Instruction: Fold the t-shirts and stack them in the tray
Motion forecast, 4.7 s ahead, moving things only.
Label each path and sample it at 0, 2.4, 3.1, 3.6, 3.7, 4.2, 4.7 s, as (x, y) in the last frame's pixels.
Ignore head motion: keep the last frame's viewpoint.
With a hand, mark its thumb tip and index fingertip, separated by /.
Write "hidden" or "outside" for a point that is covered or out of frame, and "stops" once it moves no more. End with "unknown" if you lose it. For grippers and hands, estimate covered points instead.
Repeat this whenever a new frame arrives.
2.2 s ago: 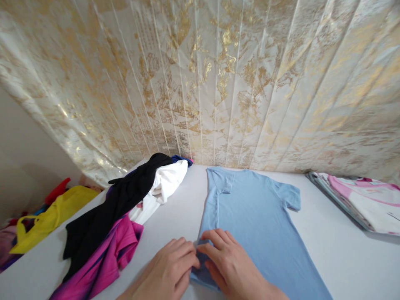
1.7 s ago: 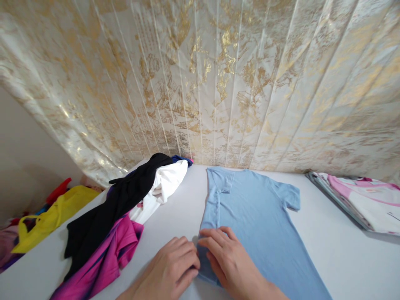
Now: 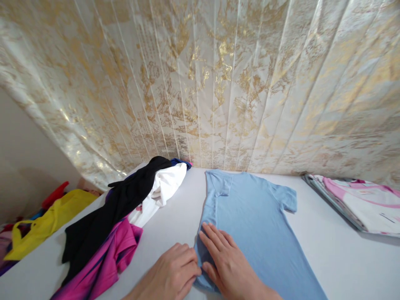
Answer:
light blue t-shirt: (252, 226) (240, 223) (243, 216) (242, 215) (240, 214) (236, 213) (235, 213)
right hand: (207, 264)/(197, 236) (208, 170)/(208, 168) (219, 177)/(218, 178) (225, 177)/(224, 175) (225, 178)/(223, 175) (223, 176)/(221, 173) (225, 180)/(221, 172)

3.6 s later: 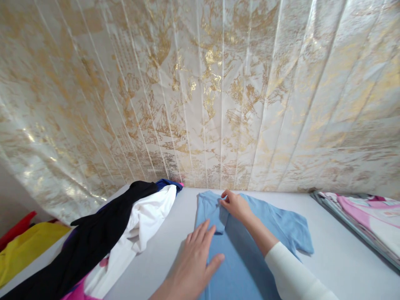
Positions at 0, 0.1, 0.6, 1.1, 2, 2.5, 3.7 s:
light blue t-shirt: (249, 254) (246, 253) (240, 254) (239, 254) (240, 256) (246, 240) (247, 236)
left hand: (218, 249)/(215, 225) (203, 218)/(208, 210) (201, 194)/(203, 196) (198, 189)/(200, 192) (209, 255)/(210, 231) (224, 279)/(213, 237) (197, 190)/(200, 191)
right hand: (223, 200)/(222, 197) (223, 201)/(221, 197) (221, 200)/(218, 196) (224, 205)/(218, 194) (223, 202)/(216, 199) (200, 216)/(198, 202) (204, 192)/(201, 190)

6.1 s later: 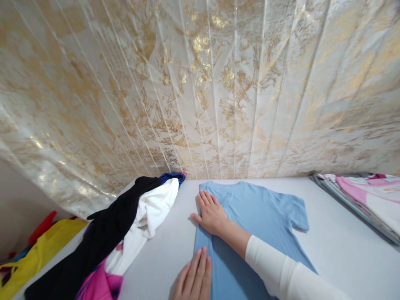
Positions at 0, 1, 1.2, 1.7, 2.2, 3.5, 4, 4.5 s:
light blue t-shirt: (247, 232) (256, 260) (256, 260) (248, 228) (239, 239) (239, 250) (242, 251) (240, 254)
left hand: (207, 280)/(213, 258) outside/(221, 288) (235, 296)/(235, 256) (276, 277)/(268, 241) (230, 212)/(233, 204) (241, 203)/(247, 204) (241, 212)/(255, 211) (237, 210)/(248, 213)
right hand: (191, 213)/(197, 195) outside/(247, 279) outside/(255, 287) (294, 197)/(297, 195) (250, 185)/(248, 181) unknown

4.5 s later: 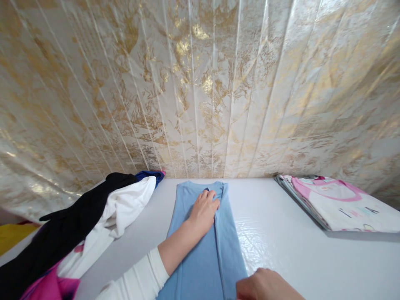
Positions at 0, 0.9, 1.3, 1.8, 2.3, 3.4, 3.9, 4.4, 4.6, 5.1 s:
light blue t-shirt: (206, 246) (205, 233) (206, 231) (207, 233) (205, 239) (204, 257) (204, 259) stops
left hand: (210, 207)/(219, 209) (215, 198)/(209, 191) (209, 191)/(208, 187) (205, 198)/(213, 191) (218, 200)/(224, 197) outside outside outside outside outside
right hand: outside (228, 187)/(221, 187) (223, 183)/(222, 186) (225, 184)/(220, 184) (227, 184)/(218, 182) outside outside outside outside outside

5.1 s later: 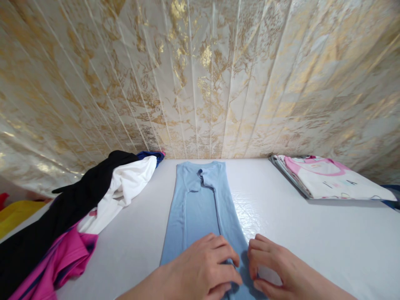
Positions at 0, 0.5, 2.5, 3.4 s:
light blue t-shirt: (201, 218) (202, 219) (203, 209) (204, 214)
left hand: (231, 289)/(240, 287) outside/(240, 293) (222, 246)/(233, 240) (187, 220)/(187, 201)
right hand: (257, 282)/(256, 288) (258, 283)/(254, 288) (203, 189)/(207, 175) (214, 187)/(208, 179)

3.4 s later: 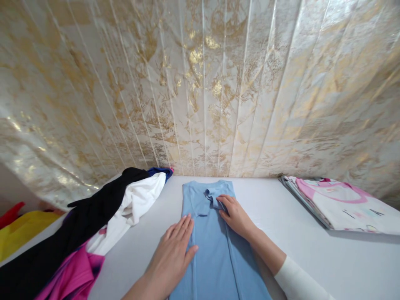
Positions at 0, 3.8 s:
left hand: (195, 246)/(195, 223) (230, 214)/(229, 206)

